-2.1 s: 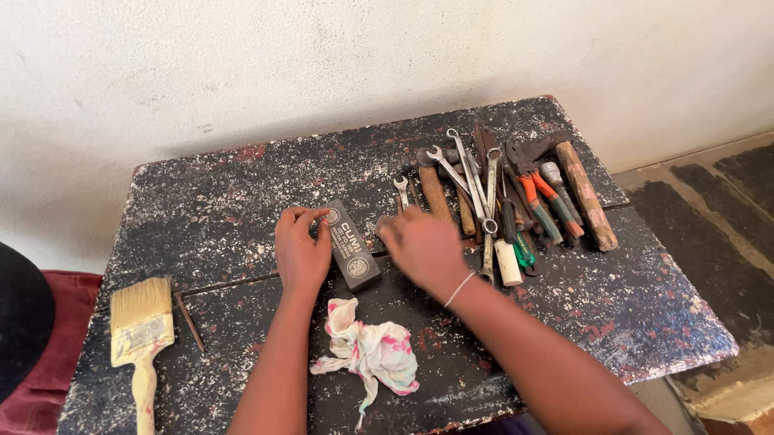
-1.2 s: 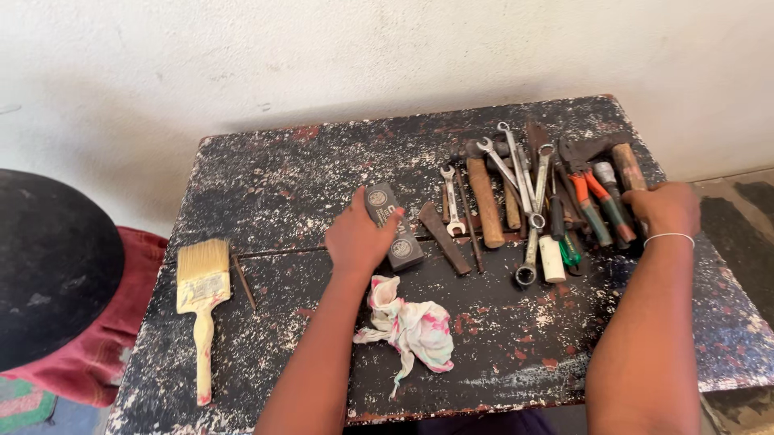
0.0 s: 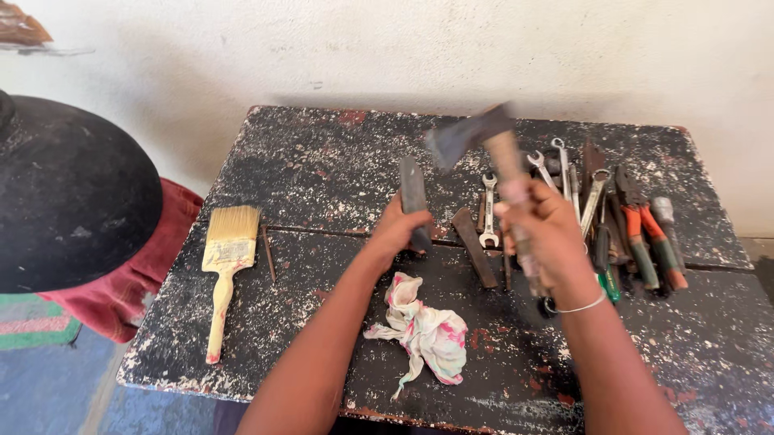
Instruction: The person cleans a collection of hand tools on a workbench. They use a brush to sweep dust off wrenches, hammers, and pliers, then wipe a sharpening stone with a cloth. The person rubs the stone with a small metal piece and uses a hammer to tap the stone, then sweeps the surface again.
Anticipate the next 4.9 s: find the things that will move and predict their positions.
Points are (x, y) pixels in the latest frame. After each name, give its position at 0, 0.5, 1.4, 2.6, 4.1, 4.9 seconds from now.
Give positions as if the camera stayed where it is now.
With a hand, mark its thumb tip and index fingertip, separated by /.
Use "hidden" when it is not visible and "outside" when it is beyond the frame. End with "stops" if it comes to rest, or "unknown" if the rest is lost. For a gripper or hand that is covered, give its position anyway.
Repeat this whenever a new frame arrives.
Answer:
small hatchet with wooden handle: (514, 187) (513, 191) (476, 227) (467, 238) (474, 238) (476, 256)
left hand: (427, 216)/(424, 195) (423, 218)/(418, 220) (411, 225)/(378, 194) (401, 197)/(404, 169) (398, 199)/(409, 173) (397, 201)/(408, 174)
right hand: (497, 207)/(501, 189) (499, 211)/(509, 195) (463, 233)/(465, 221) (449, 223)/(454, 219) (455, 223)/(461, 225) (464, 232)/(466, 229)

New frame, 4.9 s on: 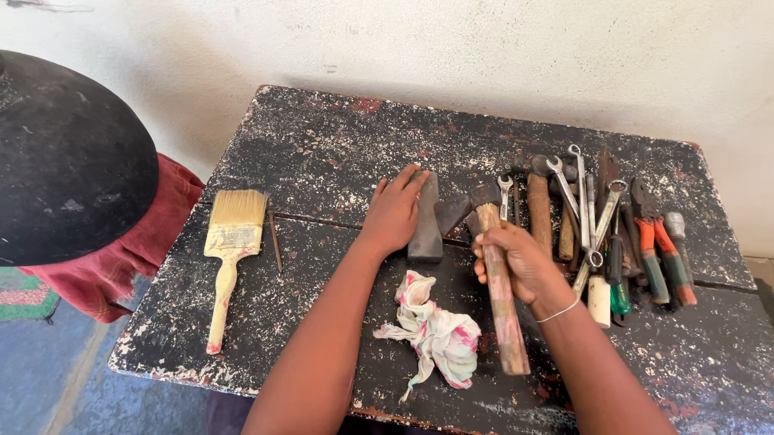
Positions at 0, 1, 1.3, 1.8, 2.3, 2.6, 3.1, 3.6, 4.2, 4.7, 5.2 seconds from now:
small hatchet with wooden handle: (496, 261) (498, 266) (485, 252) (490, 255) (494, 262) (486, 255) (487, 255) (505, 269) (465, 286) stops
left hand: (413, 198)/(426, 171) (414, 196)/(426, 171) (414, 198)/(425, 172) (415, 196)/(425, 172) (418, 194)/(426, 170) (420, 195)/(428, 168) (421, 192)/(431, 173) (399, 179)/(403, 165) (407, 187)/(411, 173) stops
right hand: (482, 235)/(483, 232) (473, 242)/(474, 234) (463, 222)/(467, 221) (469, 224)/(472, 221) (472, 235)/(475, 224) (466, 227)/(472, 219) (464, 226)/(469, 220) (462, 259)/(454, 205) (441, 281)/(412, 230) (403, 280)/(415, 227) (406, 276)/(417, 225)

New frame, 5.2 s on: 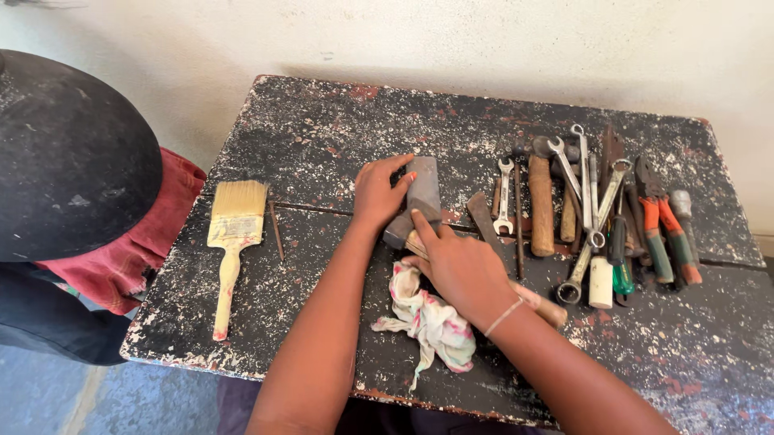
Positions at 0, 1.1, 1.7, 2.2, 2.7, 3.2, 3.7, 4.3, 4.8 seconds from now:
left hand: (413, 175)/(411, 156) (404, 181)/(422, 167) (423, 178)/(416, 155) (427, 181)/(419, 161) (431, 185)/(421, 162) (430, 185)/(421, 161) (430, 186)/(422, 162) (431, 188)/(423, 165) (429, 187)/(420, 153)
right hand: (408, 261)/(418, 210) (417, 259)/(421, 209) (416, 267)/(424, 215) (413, 266)/(417, 212) (419, 267)/(427, 213) (421, 271)/(418, 214) (418, 272)/(423, 215) (418, 269)/(421, 217) (423, 273)/(419, 219)

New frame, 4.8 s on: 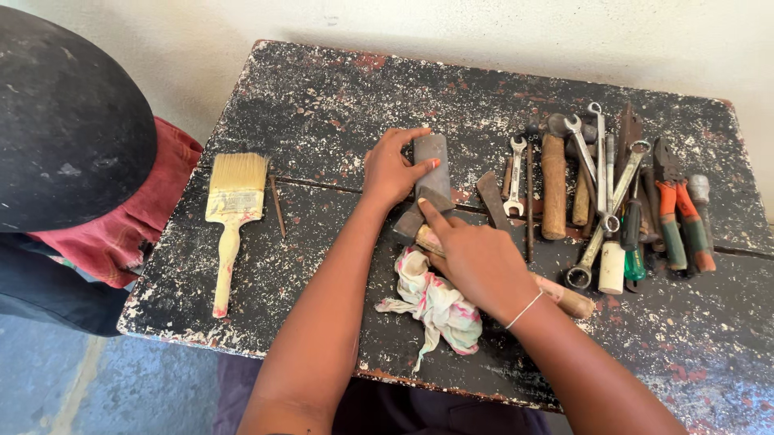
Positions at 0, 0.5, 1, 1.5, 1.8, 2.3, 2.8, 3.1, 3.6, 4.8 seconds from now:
small hatchet with wooden handle: (481, 261) (482, 257) (540, 216) (511, 224) (506, 227) (503, 228) (500, 223) (490, 217) (498, 217) (491, 211)
left hand: (436, 167)/(427, 129) (434, 164)/(426, 132) (422, 135)/(426, 124) (430, 147)/(467, 141) (446, 170)/(469, 145) (444, 175)/(458, 154) (446, 158)/(452, 148) (437, 142)/(443, 136) (448, 163)/(442, 144) (438, 178)/(445, 144)
right hand: (428, 257)/(426, 199) (428, 253)/(430, 196) (563, 157)/(518, 166) (533, 166)/(493, 187) (525, 168)/(483, 184) (515, 171)/(473, 190) (514, 169)/(474, 179) (471, 198)/(481, 170) (477, 189)/(482, 173) (472, 193)/(494, 166)

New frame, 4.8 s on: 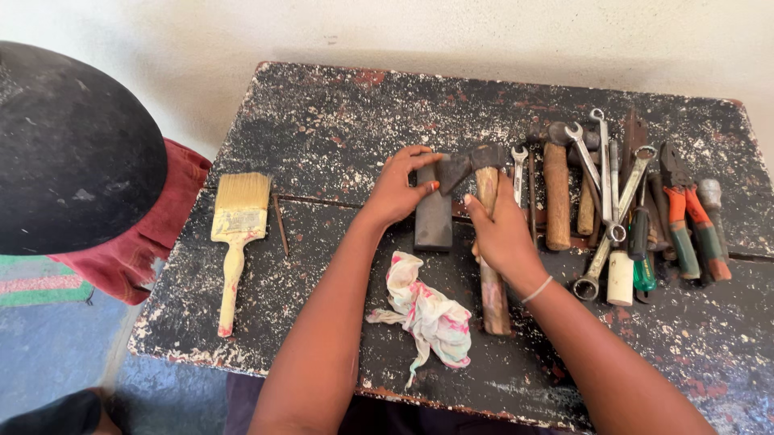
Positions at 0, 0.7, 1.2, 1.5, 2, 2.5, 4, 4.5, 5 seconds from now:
small hatchet with wooden handle: (490, 222) (493, 221) (492, 220) (489, 214) (490, 212) (491, 217) (464, 257) (467, 262) (474, 267)
left hand: (437, 189)/(442, 155) (435, 189)/(437, 156) (435, 190)/(436, 152) (435, 189)/(435, 149) (435, 190)/(436, 150) (435, 189)/(434, 150) (425, 176)/(427, 148) stops
right hand: (470, 204)/(492, 176) (476, 206)/(499, 178) (472, 199)/(499, 165) (472, 194)/(496, 166) (470, 189)/(494, 162) (471, 195)/(494, 169) (439, 254)/(421, 208) (434, 251)/(421, 207) (449, 259)/(426, 212)

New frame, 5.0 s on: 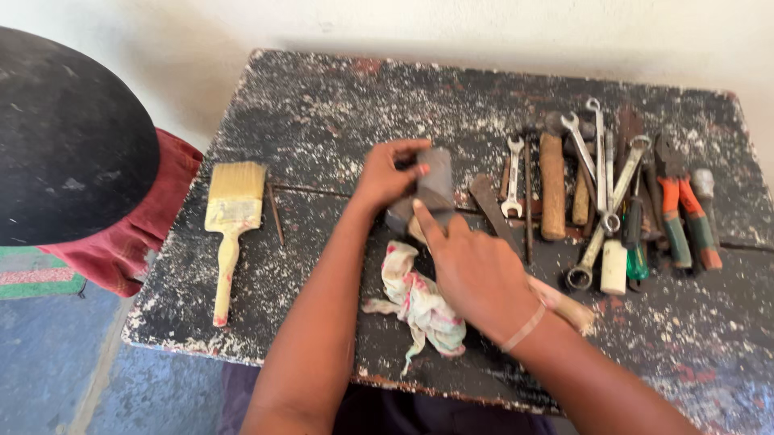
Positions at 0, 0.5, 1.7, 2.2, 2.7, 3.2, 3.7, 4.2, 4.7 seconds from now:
small hatchet with wooden handle: (474, 259) (484, 258) (524, 211) (699, 166) (744, 230) (741, 233) (748, 231) (757, 221) (761, 245)
gray rectangular sharpening stone: (435, 190) (436, 193) (437, 206) (437, 206) (437, 206) (437, 206) (437, 206) (438, 197) (450, 190)
left hand: (426, 171)/(429, 146) (427, 175)/(431, 148) (436, 159)/(448, 155) (415, 147)/(417, 136) (419, 170)/(423, 158) (422, 168)/(425, 157) (432, 161)/(419, 147) (455, 222)/(420, 148) (452, 181)/(428, 152)
right hand: (449, 251)/(426, 204) (442, 255)/(426, 204) (524, 167)/(500, 172) (692, 147)/(696, 139) (739, 209)/(748, 205) (723, 225)/(744, 212) (746, 228)/(758, 222) (769, 186)/outside (569, 160)/(572, 156)

